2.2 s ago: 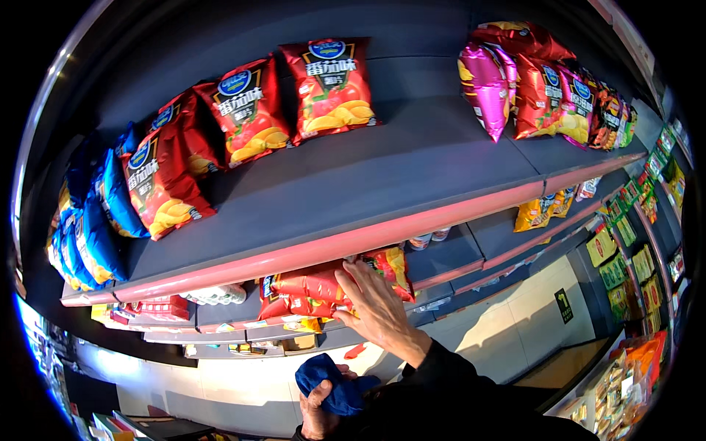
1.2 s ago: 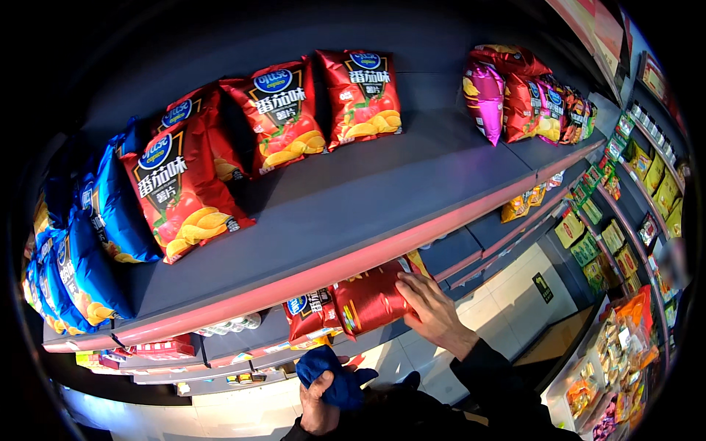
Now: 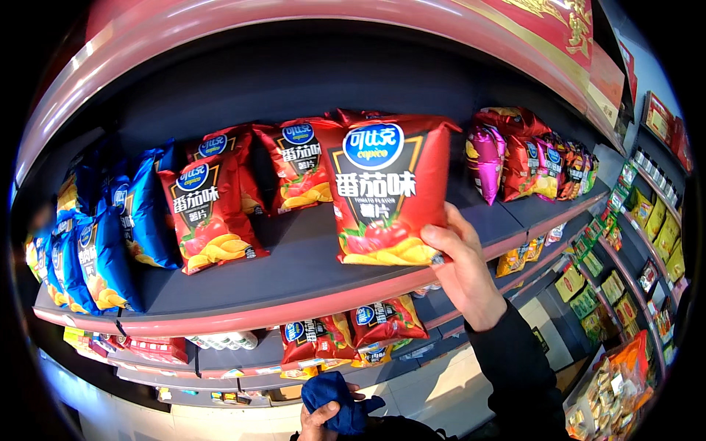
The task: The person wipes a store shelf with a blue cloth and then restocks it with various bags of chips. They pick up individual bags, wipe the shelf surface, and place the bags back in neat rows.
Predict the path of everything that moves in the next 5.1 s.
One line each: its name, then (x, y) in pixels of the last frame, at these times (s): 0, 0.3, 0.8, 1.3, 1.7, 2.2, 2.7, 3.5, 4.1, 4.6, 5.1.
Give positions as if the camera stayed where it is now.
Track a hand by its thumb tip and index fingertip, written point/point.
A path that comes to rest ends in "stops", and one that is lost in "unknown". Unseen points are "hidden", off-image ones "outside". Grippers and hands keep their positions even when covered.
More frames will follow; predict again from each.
blue cloth: (338, 401) (326, 404) (319, 400) (327, 398) (326, 403) (335, 377) (337, 374) (332, 386) (332, 390) (327, 391) (327, 390)
red tomato chip bag: (386, 190) (309, 181) (305, 184) stops
red tomato chip bag: (386, 321) (386, 321) (386, 321) (386, 321) (386, 321) (382, 323) (428, 352) (432, 246) (427, 177) (392, 161) (398, 180)
left hand: (339, 405)/(340, 395) (327, 406)/(329, 394) (316, 403)/(321, 381) (325, 401)/(328, 376) (324, 398)/(321, 381) (337, 374)/(327, 358) (339, 371)/(331, 353) (332, 382)/(325, 365) (330, 385)/(326, 368) (326, 385)/(321, 370) (325, 385)/(322, 373)
right hand: (429, 223)/(418, 203) (345, 196)/(339, 193) (334, 207)/(343, 195) (371, 206)/(375, 177) (398, 351)/(395, 319) (403, 334)/(401, 306) (463, 361)/(453, 321) (474, 266)/(476, 218) (442, 212)/(464, 170) (397, 197)/(428, 163) (409, 192)/(431, 154)

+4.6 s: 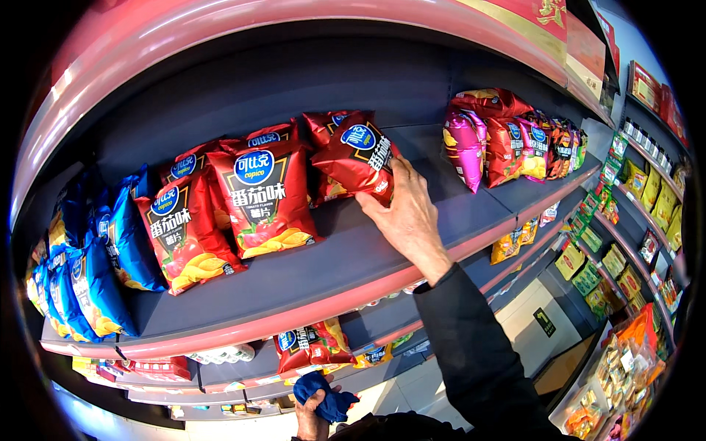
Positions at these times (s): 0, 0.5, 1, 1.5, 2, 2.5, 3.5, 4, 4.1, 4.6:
blue cloth: (324, 397) (323, 397) (323, 397) (322, 399) (321, 410) (299, 426) (344, 426) (399, 405) (402, 364) (407, 372)
red tomato chip bag: (360, 161) (370, 178) (357, 173) stops
red tomato chip bag: (313, 346) (313, 346) (313, 346) (313, 346) (313, 346) (308, 351) (351, 387) (446, 348) (467, 320) (446, 165)
left hand: (322, 392)/(317, 376) (320, 392)/(317, 380) (320, 392)/(319, 382) (319, 393)/(317, 382) (315, 403)/(309, 392) (292, 417)/(290, 407) (329, 407)/(324, 387) (393, 377)/(383, 349) (415, 352)/(394, 323) (412, 370)/(400, 354)
right hand: (368, 198)/(398, 158) (381, 190)/(404, 147) (352, 187)/(398, 151) (360, 194)/(406, 156) (359, 359)/(355, 329) (333, 364)/(322, 331) (389, 401)/(379, 373) (482, 364)/(445, 302) (499, 332)/(463, 274) (462, 171)/(473, 141)

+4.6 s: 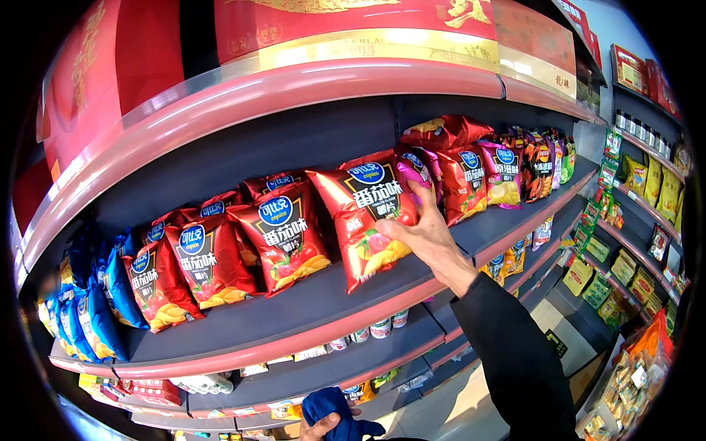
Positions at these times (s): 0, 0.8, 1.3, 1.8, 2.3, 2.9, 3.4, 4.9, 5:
blue cloth: (336, 416) (298, 416) (323, 405) (349, 370) (377, 374) (412, 377) (394, 379) (419, 372) (414, 377)
red tomato chip bag: (370, 218) (353, 195) (352, 196) (359, 197) stops
left hand: (336, 414)/(335, 399) (297, 420)/(300, 403) (323, 411)/(318, 395) (346, 385)/(353, 379) (392, 386)/(399, 380) (392, 397)/(395, 373) (389, 382)/(395, 369) (424, 376)/(409, 362) (420, 380)/(406, 367)
right hand: (379, 224)/(411, 184) (351, 200)/(387, 176) (350, 205)/(384, 185) (366, 405)/(361, 372) (401, 403)/(408, 387) (414, 391)/(417, 378) (408, 387)/(416, 362) (480, 144)/(470, 115) (475, 142)/(469, 116)

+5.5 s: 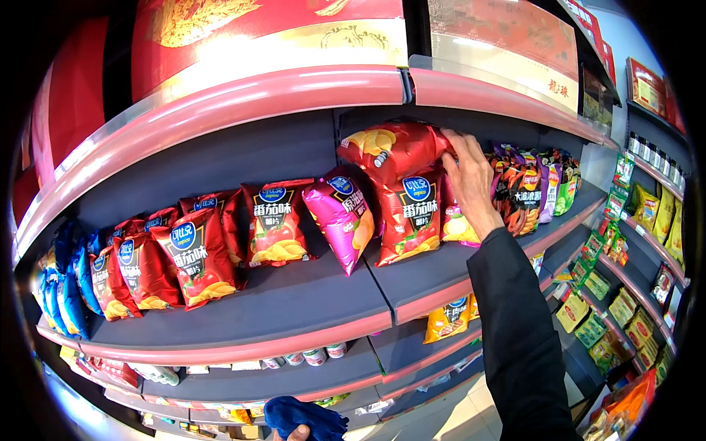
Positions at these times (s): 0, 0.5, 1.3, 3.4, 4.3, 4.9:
blue cloth: (306, 418) (329, 399) (287, 372) (275, 405) (281, 405) (297, 408)
red tomato chip bag: (395, 150) (365, 251) (273, 263) (266, 253) stops
magenta chip bag: (342, 215) (342, 215) (342, 215) (334, 212) (352, 215) (427, 368)
left hand: (308, 427)/(305, 408) (317, 410)/(320, 383) (290, 389)/(284, 345) (264, 411)/(283, 398) (273, 410)/(290, 398) (289, 411)/(306, 401)
right hand: (446, 153)/(445, 128) (434, 224)/(429, 207) (315, 226)/(290, 213) (335, 244)/(368, 196) (368, 232)/(394, 210) (439, 400)/(454, 371)

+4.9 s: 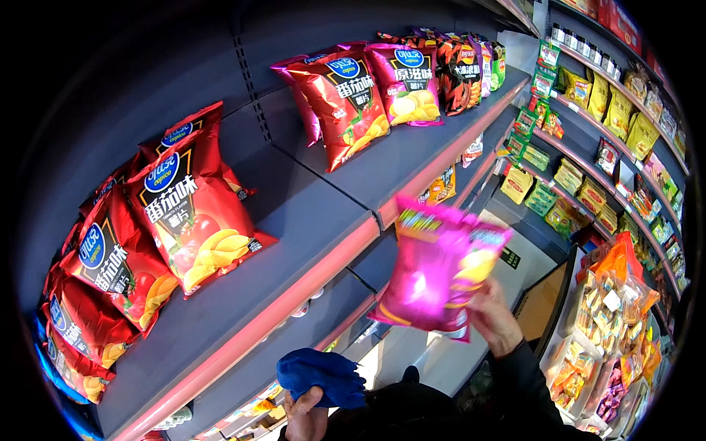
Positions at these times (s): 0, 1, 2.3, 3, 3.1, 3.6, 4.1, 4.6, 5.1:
blue cloth: (321, 378) (296, 389) (306, 380) (306, 378) (306, 376) (309, 380) (299, 389) (311, 385) (337, 370)
magenta chip bag: (439, 268) (368, 270) (362, 271) (362, 271) (370, 265) stops
red tomato chip bag: (344, 105) (344, 105) (344, 105) (344, 105) (344, 105) (339, 101) (347, 102) (485, 193) (413, 268)
left hand: (317, 389)/(323, 364) (290, 398)/(296, 374) (302, 389)/(310, 370) (299, 386)/(304, 367) (300, 385)/(305, 365) (303, 389)/(307, 367) (295, 400)/(298, 378) (308, 396)/(313, 372) (334, 380)/(334, 359)
right hand: (462, 299)/(457, 262) (392, 272)/(380, 250) (389, 268)/(372, 249) (390, 273)/(374, 252) (393, 282)/(381, 261) (344, 131)/(382, 77) (352, 112)/(390, 73) (507, 234)/(486, 158) (433, 278)/(418, 234)

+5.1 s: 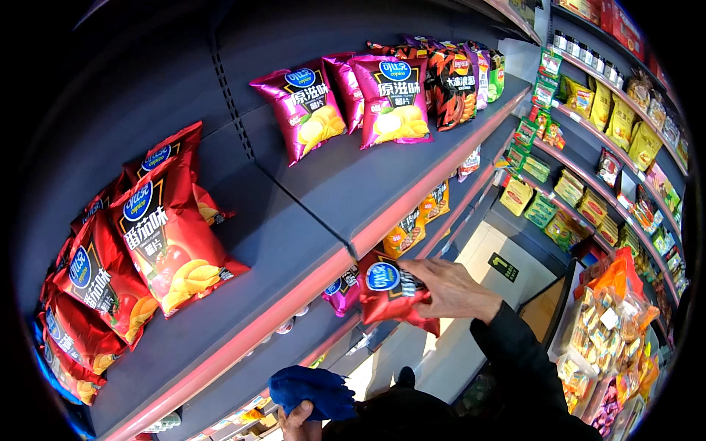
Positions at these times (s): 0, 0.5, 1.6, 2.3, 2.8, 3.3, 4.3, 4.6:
blue cloth: (312, 392) (345, 371) (368, 324) (369, 338) (360, 355) (340, 396) outside outside
red tomato chip bag: (395, 293) (356, 281) (383, 254) stops
magenta chip bag: (393, 100) (393, 100) (393, 100) (376, 109) (405, 95) (414, 329) (235, 383) (229, 387)
left hand: (308, 402)/(312, 380) (344, 380)/(339, 363) (369, 328)/(355, 314) (372, 341)/(357, 327) (363, 358)/(349, 342) (341, 398)/(333, 380) outside/(281, 435) outside/(275, 429)
right hand: (416, 303)/(403, 258) (378, 262)/(354, 245) (433, 143)/(444, 119) (401, 110)/(414, 102) (426, 109)/(420, 92) (450, 349)/(424, 288) (236, 389)/(235, 356) (239, 386)/(237, 353)

